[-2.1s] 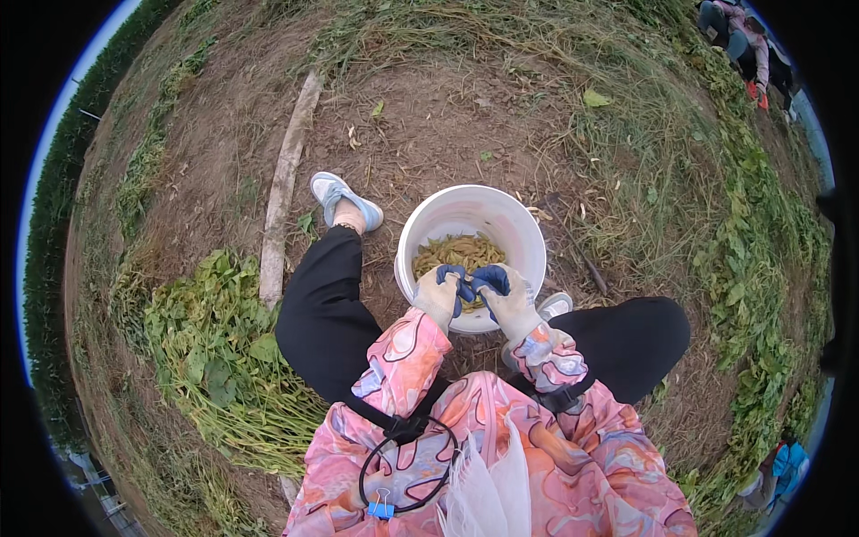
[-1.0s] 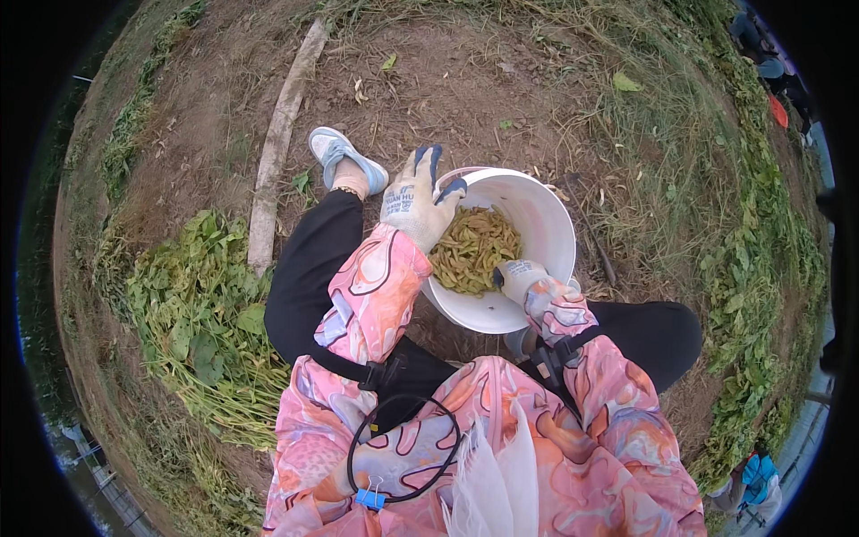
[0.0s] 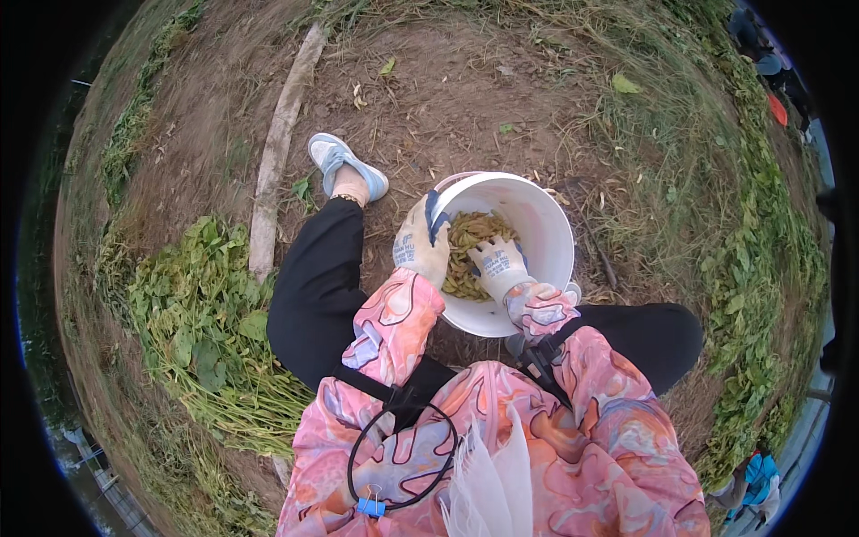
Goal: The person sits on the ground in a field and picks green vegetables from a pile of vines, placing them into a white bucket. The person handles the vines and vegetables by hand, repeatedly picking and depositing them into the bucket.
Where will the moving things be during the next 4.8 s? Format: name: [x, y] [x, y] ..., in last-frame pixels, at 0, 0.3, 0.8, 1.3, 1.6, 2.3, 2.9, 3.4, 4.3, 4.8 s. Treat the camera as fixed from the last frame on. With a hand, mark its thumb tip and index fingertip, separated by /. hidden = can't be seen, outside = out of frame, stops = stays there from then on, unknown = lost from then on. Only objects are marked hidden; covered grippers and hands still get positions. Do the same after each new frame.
yellowish bean pod: hidden hidden [497, 261] [492, 273] [497, 285] [499, 276] [500, 272] [499, 276] [494, 280] [492, 280]
left hand: [441, 225]/[428, 194] [447, 238]/[428, 205] [452, 228]/[438, 194] [484, 285]/[489, 282] [484, 291]/[492, 294] [483, 286]/[491, 304] [483, 284]/[491, 302] [490, 294]/[485, 286] [478, 302]/[481, 286] [482, 289]/[488, 280]
right hand: [479, 271]/[475, 255] [467, 279]/[460, 267] [491, 261]/[486, 247] [508, 286]/[499, 267] [508, 290]/[496, 271] [505, 290]/[492, 274] [505, 282]/[496, 273] [505, 268]/[499, 270] [510, 268]/[498, 270] [502, 276]/[497, 268]

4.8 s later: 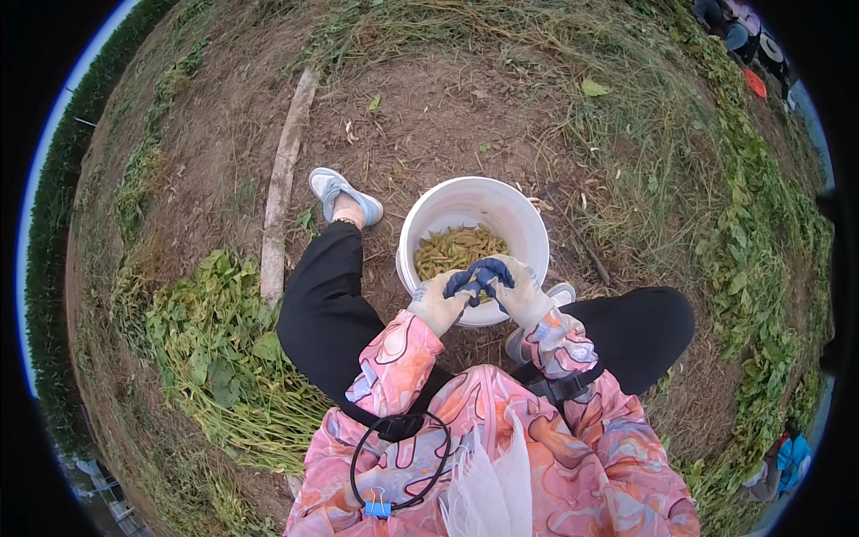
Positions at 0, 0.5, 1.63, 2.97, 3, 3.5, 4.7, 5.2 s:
yellowish bean pod: [476, 281] [475, 273] [475, 268] [364, 187] [356, 189] hidden hidden hidden
left hand: [468, 291]/[474, 282] [469, 282]/[466, 266] [465, 274]/[475, 266] [370, 210]/[359, 194] [366, 208]/[351, 191] [427, 244]/[398, 214] [425, 251]/[405, 220] [420, 253]/[401, 222]
right hand: [483, 275]/[478, 268] [487, 272]/[485, 261] [491, 272]/[488, 260] [516, 257]/[513, 242] [513, 259]/[509, 244] [513, 300]/[520, 292] [504, 279]/[497, 261] [482, 296]/[477, 289]

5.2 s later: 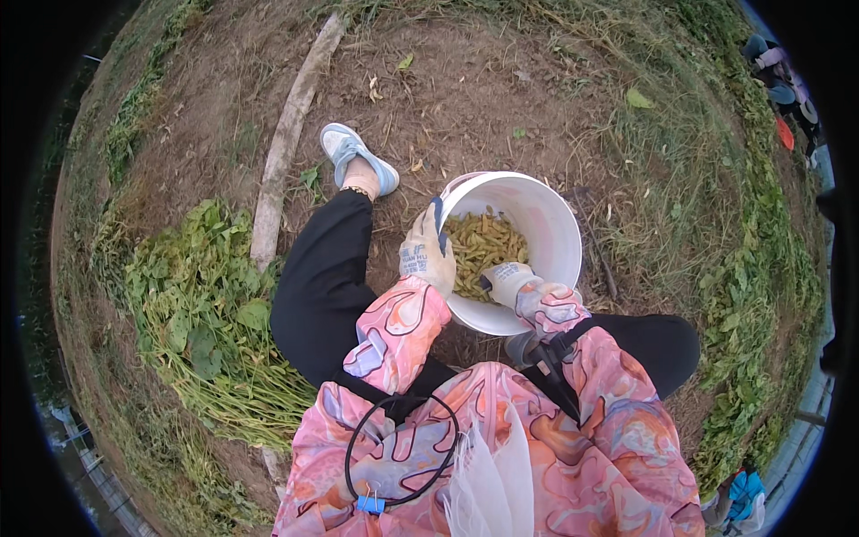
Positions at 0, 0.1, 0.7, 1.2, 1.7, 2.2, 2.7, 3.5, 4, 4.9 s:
yellowish bean pod: hidden hidden hidden hidden [509, 247] [499, 276] [491, 286] [494, 281] [499, 279] [501, 281]
left hand: [444, 240]/[429, 203] [449, 238]/[433, 200] [434, 242]/[425, 215] [417, 240]/[407, 216] [448, 258]/[450, 228] [487, 284]/[488, 266] [477, 281]/[484, 284] [480, 283]/[480, 270] [479, 297]/[491, 274] [484, 297]/[495, 280]
right hand: [493, 291]/[488, 281] [493, 279]/[490, 270] [529, 250]/[533, 223] [487, 291]/[480, 280] [505, 248]/[501, 239] [507, 286]/[502, 238] [503, 296]/[499, 274] [511, 285]/[501, 276] stops

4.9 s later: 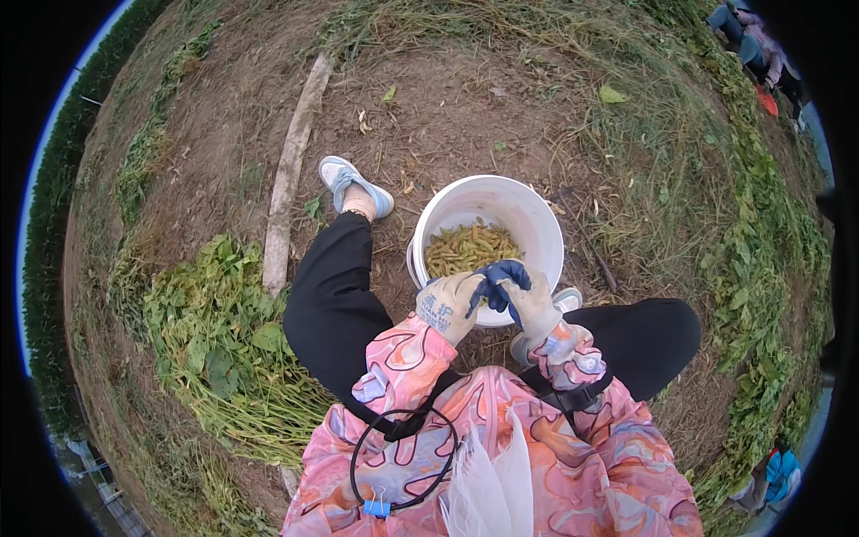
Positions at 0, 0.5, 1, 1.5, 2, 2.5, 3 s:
left hand: [472, 296]/[480, 278] [480, 286]/[484, 271] [478, 288]/[476, 275] [478, 285]/[480, 269] [475, 274]/[473, 263] [477, 297]/[482, 270] [477, 292]/[481, 268]
right hand: [495, 275]/[488, 274] [495, 283]/[496, 269] [496, 274]/[493, 273] [495, 274]/[493, 274] [496, 285]/[497, 255] [497, 294]/[491, 260] [499, 294]/[502, 249]

